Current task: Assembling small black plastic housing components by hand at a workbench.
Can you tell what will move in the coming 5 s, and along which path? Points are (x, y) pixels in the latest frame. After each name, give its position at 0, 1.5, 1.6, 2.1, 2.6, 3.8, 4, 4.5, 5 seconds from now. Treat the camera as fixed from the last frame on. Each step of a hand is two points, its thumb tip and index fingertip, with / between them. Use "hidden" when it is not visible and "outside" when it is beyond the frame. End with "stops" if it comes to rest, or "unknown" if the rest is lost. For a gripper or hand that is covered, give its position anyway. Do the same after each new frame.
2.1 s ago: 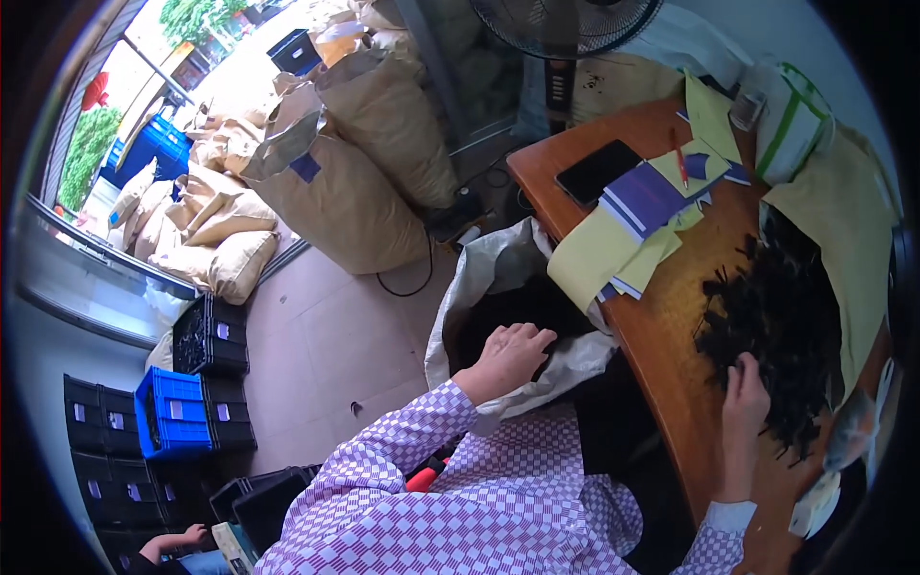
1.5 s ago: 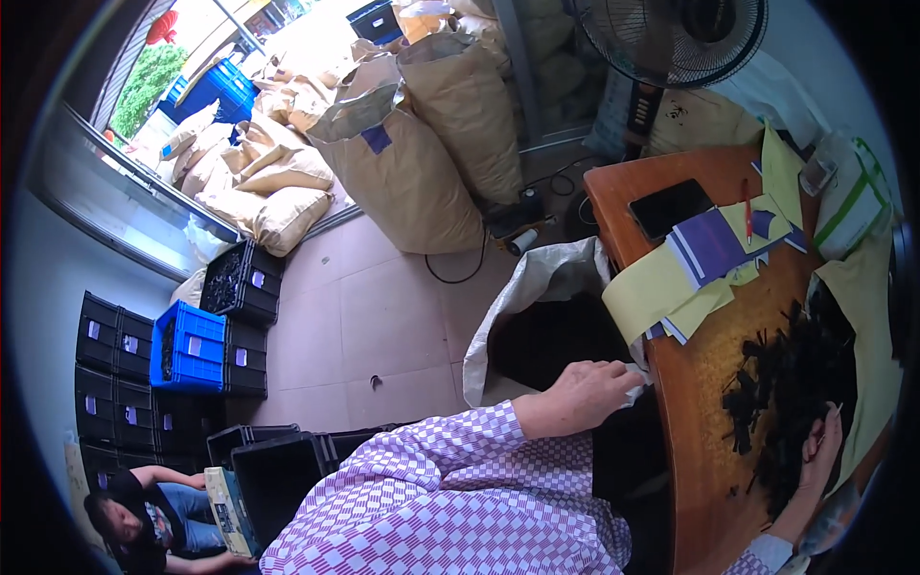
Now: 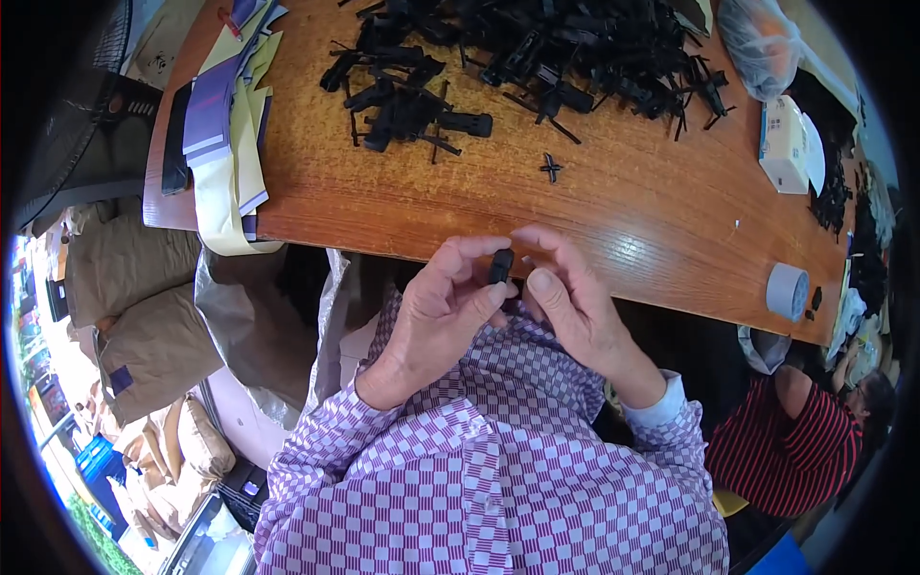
small metal trimming blade: (526, 260) (535, 240) (536, 232) (506, 249) (458, 261) (540, 238) (540, 247) (514, 251) (485, 256)
black plastic housing: (500, 267) (461, 251) (481, 265) (476, 268) (442, 257) (436, 276) (455, 294) hidden hidden
black plastic housing: hidden hidden hidden hidden hidden (467, 208) (477, 216) (459, 236) (471, 254)
left hand: (507, 294)/(506, 243) (448, 257)/(456, 210) (467, 269)/(479, 219) (484, 292)/(489, 238) (455, 275)/(449, 238) (448, 207)/(470, 167) (476, 224)/(479, 178) (475, 255)/(471, 203) (481, 269)/(479, 233)
right hand: (532, 279)/(518, 239) (508, 268)/(497, 249) (514, 262)/(503, 246) (488, 278)/(486, 282) (461, 267)/(461, 272) (519, 248)/(528, 254) (524, 259)/(531, 257) (516, 257)/(515, 244) (488, 266)/(486, 262)

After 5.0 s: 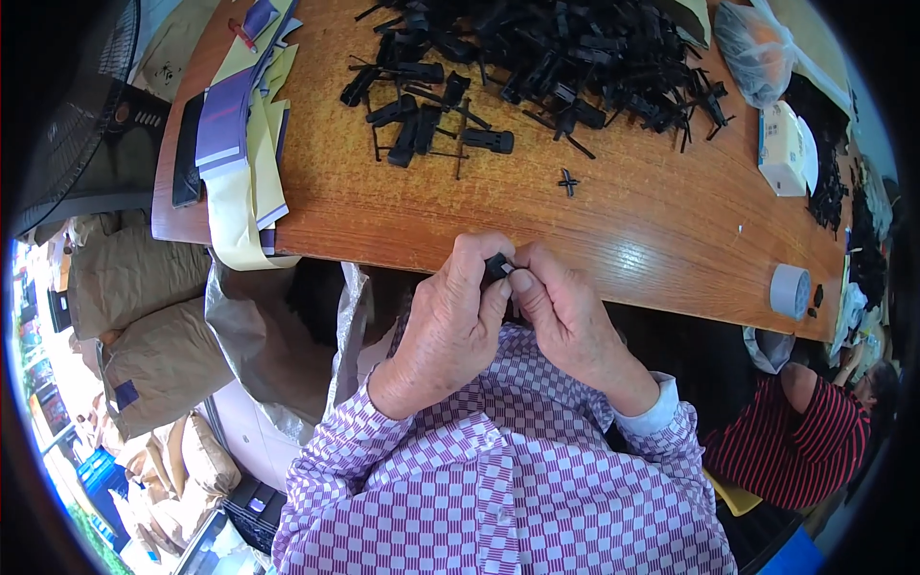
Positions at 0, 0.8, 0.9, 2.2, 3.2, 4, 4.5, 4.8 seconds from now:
small metal trimming blade: (509, 269) (599, 256) (601, 251) (457, 256) hidden (483, 254) (490, 243) (548, 243)
black plastic housing: (496, 267) (534, 261) (541, 267) (454, 252) hidden hidden hidden hidden
black plastic housing: (489, 139) (489, 139) (489, 139) (489, 139) (513, 265) (479, 251) (487, 239) (463, 227)
left hand: (505, 281)/(504, 247) (533, 254)/(536, 202) (540, 263)/(547, 213) (447, 268)/(452, 234) (484, 230)/(524, 233) (484, 273)/(484, 226) (487, 257)/(491, 216) (466, 234)/(458, 187)
right hand: (513, 278)/(510, 275) (579, 275)/(561, 264) (580, 274)/(563, 261) (471, 258)/(457, 224) (548, 270)/(534, 241) (492, 258)/(477, 229) (502, 252)/(489, 220) (530, 254)/(517, 223)

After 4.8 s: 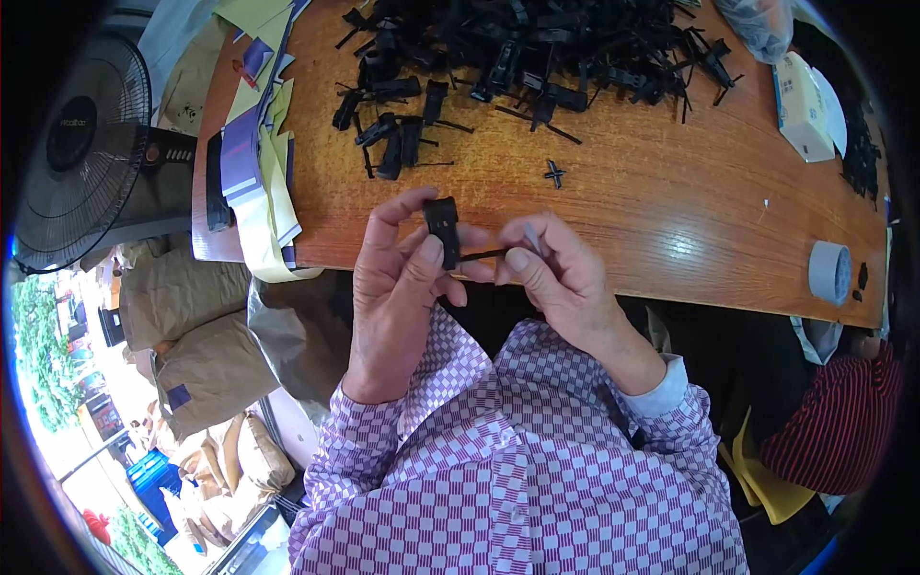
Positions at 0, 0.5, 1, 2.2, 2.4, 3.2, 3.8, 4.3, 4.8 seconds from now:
small metal trimming blade: (533, 239) (510, 236) (463, 272) hidden hidden hidden (504, 256) (464, 260) (490, 254)
black plastic housing: (443, 231) (476, 272) (447, 265) hidden hidden hidden hidden hidden hidden
black plastic housing: (410, 141) (410, 141) (410, 141) (410, 141) (410, 141) (455, 199) (474, 250) (457, 257) (442, 247)
left hand: (438, 238)/(433, 194) (467, 283)/(475, 232) (460, 287)/(452, 236) (365, 321)/(371, 307) (317, 339)/(312, 328) (425, 238)/(449, 190) (501, 275)/(483, 229) (477, 278)/(459, 244) (463, 256)/(441, 223)
right hand: (514, 251)/(501, 221) (490, 269)/(484, 263) (468, 277)/(464, 283) (380, 308)/(386, 290) (366, 269)/(351, 240) (485, 229)/(454, 211) (515, 262)/(508, 251) (471, 269)/(472, 266) (472, 258)/(471, 250)

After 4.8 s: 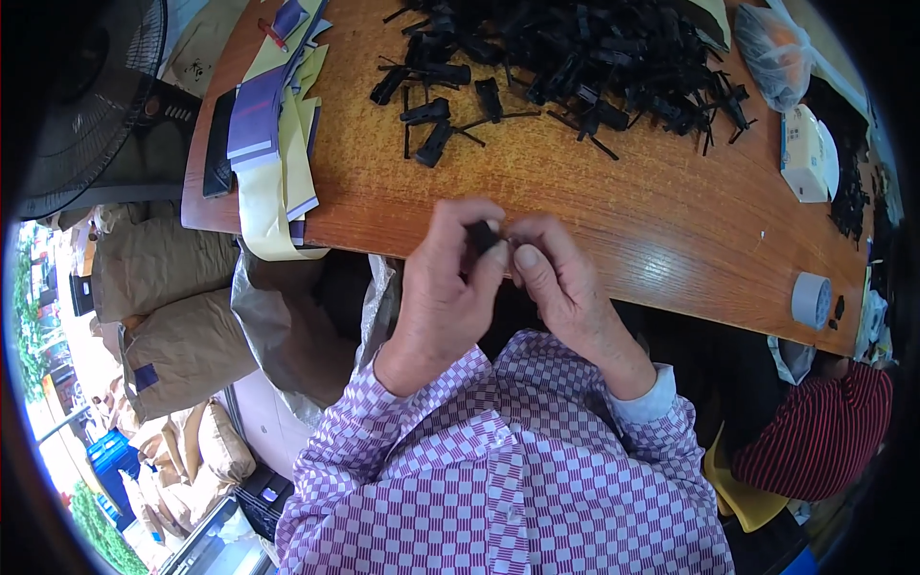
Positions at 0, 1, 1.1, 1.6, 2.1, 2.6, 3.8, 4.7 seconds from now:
small metal trimming blade: (531, 251) (587, 246) (572, 246) (497, 253) (512, 242) hidden hidden (541, 238)
black plastic housing: (483, 239) (544, 270) (529, 273) (492, 249) (506, 241) (518, 264) (474, 302) hidden
black plastic housing: (589, 122) (589, 122) (589, 122) (589, 122) (589, 122) (588, 121) (499, 222) (540, 237)
left hand: (502, 250)/(490, 213) (548, 293)/(563, 240) (539, 296)/(552, 239) (491, 271)/(499, 220) (505, 258)/(515, 212) (510, 231)/(525, 228) (492, 240)/(495, 208) (537, 253)/(543, 216)
right hand: (515, 253)/(509, 245) (561, 281)/(543, 258) (540, 278)/(530, 258) (508, 261)/(488, 234) (520, 251)/(497, 223) (598, 162)/(613, 142) (526, 272)/(522, 252) (549, 246)/(538, 220)

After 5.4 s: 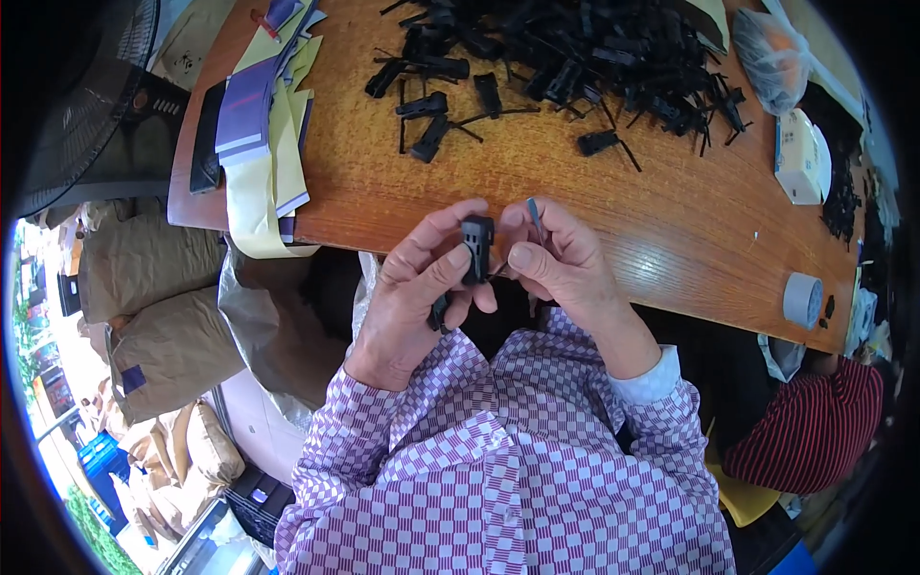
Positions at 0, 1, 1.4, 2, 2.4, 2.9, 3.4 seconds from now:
small metal trimming blade: (535, 217) (515, 257) (542, 245) (579, 229) (523, 238) (514, 250) (545, 238)
black plastic housing: (476, 249) (507, 252) (357, 278) hidden hidden hidden hidden
black plastic housing: (598, 142) (598, 142) (598, 142) (532, 225) (518, 231) (501, 240) (548, 240)
left hand: (466, 248)/(477, 207) (511, 273)/(510, 238) (376, 280)/(368, 256) (525, 270)/(521, 187) (495, 267)/(494, 206) (511, 262)/(507, 221) (539, 254)/(541, 224)
right hand: (518, 246)/(505, 232) (525, 263)/(512, 266) (568, 221)/(577, 206) (559, 239)/(562, 255) (516, 253)/(504, 269) (526, 258)/(520, 254) (549, 249)/(549, 251)

